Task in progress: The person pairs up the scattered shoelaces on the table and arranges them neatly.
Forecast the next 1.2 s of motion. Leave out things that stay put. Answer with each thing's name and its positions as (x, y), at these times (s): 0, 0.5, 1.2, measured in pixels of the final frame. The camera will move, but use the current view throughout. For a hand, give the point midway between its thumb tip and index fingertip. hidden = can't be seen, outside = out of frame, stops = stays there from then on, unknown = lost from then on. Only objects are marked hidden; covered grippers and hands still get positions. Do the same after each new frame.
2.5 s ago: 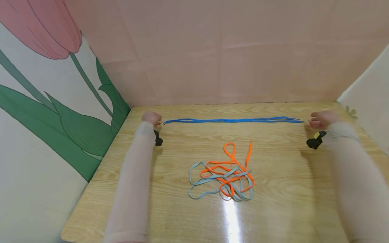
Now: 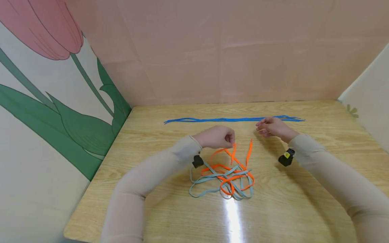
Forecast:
left hand: (239, 146) (233, 127) (226, 128)
right hand: (265, 125) (264, 126) (246, 133)

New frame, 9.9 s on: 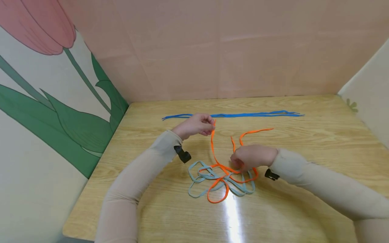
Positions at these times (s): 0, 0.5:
right hand: (248, 170) (241, 151)

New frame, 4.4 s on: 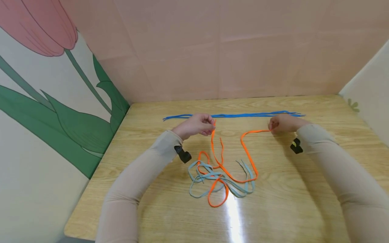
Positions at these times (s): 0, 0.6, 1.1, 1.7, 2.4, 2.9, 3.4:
orange shoelace: (243, 182) (243, 182) (238, 143) (238, 104) (236, 107) (237, 111) (237, 118)
left hand: (222, 127) (219, 126) (189, 97) (162, 100) (162, 107) (162, 112) (165, 119)
right hand: (279, 130) (279, 131) (309, 108) (332, 101) (325, 102) (324, 107) (321, 112)

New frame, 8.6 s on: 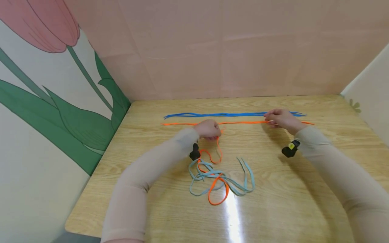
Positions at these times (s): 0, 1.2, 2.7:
bunch of gray-blue shoelaces: (219, 174) (218, 174) (233, 175)
left hand: (225, 136) (216, 132) (215, 132)
right hand: (272, 115) (208, 164) (241, 158)

